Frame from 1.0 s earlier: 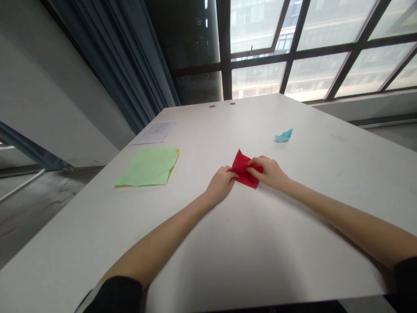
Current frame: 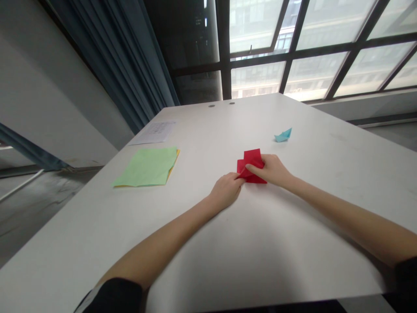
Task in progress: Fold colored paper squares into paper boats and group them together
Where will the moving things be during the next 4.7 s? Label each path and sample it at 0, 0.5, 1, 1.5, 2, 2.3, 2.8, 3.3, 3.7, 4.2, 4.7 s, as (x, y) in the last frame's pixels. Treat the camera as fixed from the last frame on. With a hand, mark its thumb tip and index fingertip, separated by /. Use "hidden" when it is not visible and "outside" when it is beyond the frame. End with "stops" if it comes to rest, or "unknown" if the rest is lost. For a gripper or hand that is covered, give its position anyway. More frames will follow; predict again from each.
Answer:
red origami paper: (252, 167) (252, 166) (252, 167) (254, 173) (253, 176) (252, 172) (256, 175) (257, 176) (258, 178) (257, 182) (245, 174)
right hand: (248, 165)/(257, 171) (252, 160)/(249, 160) (251, 165)/(250, 166) (261, 159)/(256, 174) (257, 182)/(254, 185) (258, 175)/(256, 177) (258, 169)/(254, 166) (258, 169)/(255, 169) (261, 169)/(259, 172) (271, 176)/(260, 178) (255, 177)/(251, 173)

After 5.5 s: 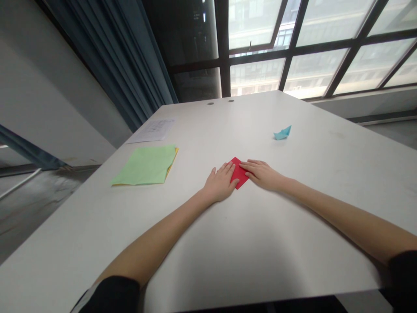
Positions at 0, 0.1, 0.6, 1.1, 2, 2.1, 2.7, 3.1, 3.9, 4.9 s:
left hand: (238, 180)/(236, 166) (239, 180)/(235, 166) (236, 179)/(227, 164) (236, 178)/(225, 163) (230, 175)/(230, 168) (228, 175)/(231, 171) (239, 178)/(239, 172) (245, 182)/(239, 172) (235, 175)/(228, 165) (232, 174)/(232, 167)
right hand: (246, 174)/(239, 166) (247, 174)/(240, 165) (252, 171)/(246, 161) (251, 169)/(248, 160) (257, 171)/(252, 169) (259, 171)/(251, 170) (249, 175)/(243, 172) (247, 179)/(243, 171) (249, 177)/(247, 171) (251, 176)/(243, 166)

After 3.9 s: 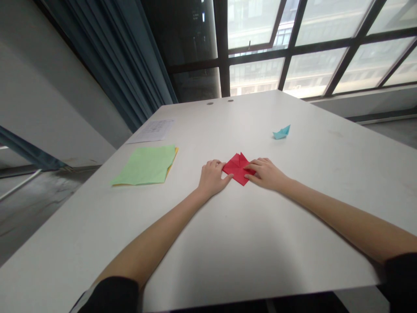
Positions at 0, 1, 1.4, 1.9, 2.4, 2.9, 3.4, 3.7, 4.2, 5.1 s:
red origami paper: (239, 169) (238, 169) (239, 169) (240, 169) (239, 169) (238, 168) (238, 167) (240, 163) (237, 152) (239, 167)
left hand: (232, 175)/(226, 165) (229, 174)/(229, 166) (224, 173)/(232, 172) (231, 179)/(238, 177) (232, 180)/(238, 175) (227, 171)/(223, 174) (229, 170)/(225, 172) (231, 167)/(225, 167) (227, 162)/(220, 162) (235, 176)/(237, 171)
right hand: (246, 176)/(244, 170) (248, 175)/(240, 166) (249, 175)/(240, 166) (248, 175)/(241, 175) (245, 182)/(241, 174) (246, 182)/(241, 175) (246, 183)/(239, 179) (243, 175)/(246, 171) (245, 164)/(250, 153) (244, 182)/(244, 174)

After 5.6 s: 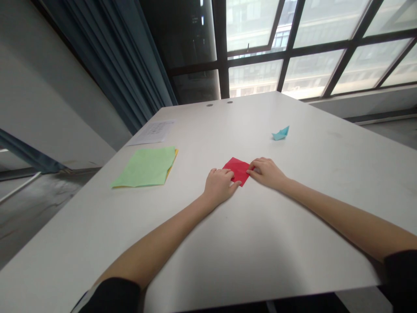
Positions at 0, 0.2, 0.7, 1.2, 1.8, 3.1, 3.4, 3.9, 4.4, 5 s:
left hand: (239, 182)/(233, 181) (239, 181)/(234, 179) (237, 181)/(234, 179) (237, 183)/(235, 180) (237, 181)/(235, 176) (232, 176)/(226, 162) (231, 176)/(230, 167) (229, 180)/(235, 179) (232, 178)/(236, 175) (241, 180)/(239, 176)
right hand: (249, 171)/(249, 171) (251, 170)/(248, 161) (252, 170)/(246, 160) (253, 170)/(247, 162) (254, 172)/(244, 173) (242, 181)/(245, 172) (242, 181)/(245, 172) (243, 181)/(244, 173) (245, 188)/(242, 187) (244, 179)/(242, 173)

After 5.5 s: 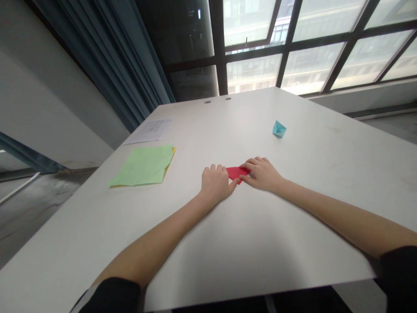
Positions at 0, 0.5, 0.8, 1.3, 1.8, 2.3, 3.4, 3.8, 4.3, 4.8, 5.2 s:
left hand: (238, 179)/(226, 173) (239, 181)/(230, 169) (238, 183)/(231, 166) (232, 170)/(232, 165) (233, 167)/(231, 164) (235, 170)/(232, 165) (230, 169)/(229, 158) (230, 170)/(224, 154) (231, 169)/(231, 155) (230, 171)/(229, 155) (233, 175)/(236, 166)
right hand: (240, 177)/(241, 169) (241, 173)/(238, 167) (242, 171)/(238, 169) (238, 166)/(237, 165) (234, 176)/(233, 169) (240, 172)/(233, 168) (241, 169)/(231, 158) (245, 164)/(238, 157) (242, 166)/(236, 156) (243, 168)/(237, 156) (245, 171)/(237, 165)

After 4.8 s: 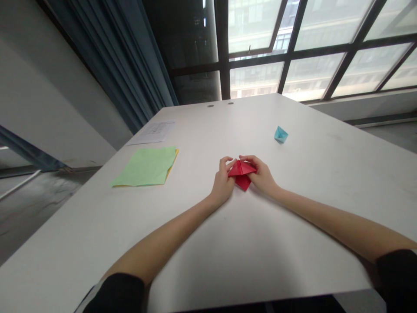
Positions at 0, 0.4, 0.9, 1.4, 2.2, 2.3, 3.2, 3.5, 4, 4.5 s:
left hand: (234, 175)/(234, 160) (237, 179)/(240, 170) (236, 180)/(239, 174) (239, 182)/(240, 175) (242, 184)/(239, 169) unknown
right hand: (247, 172)/(241, 161) (248, 176)/(241, 169) (246, 180)/(239, 176) (245, 178)/(241, 172) (251, 179)/(245, 177) (253, 180)/(245, 177) (251, 180)/(245, 178) (251, 176)/(247, 176) (252, 173)/(246, 170) (251, 173)/(243, 173)

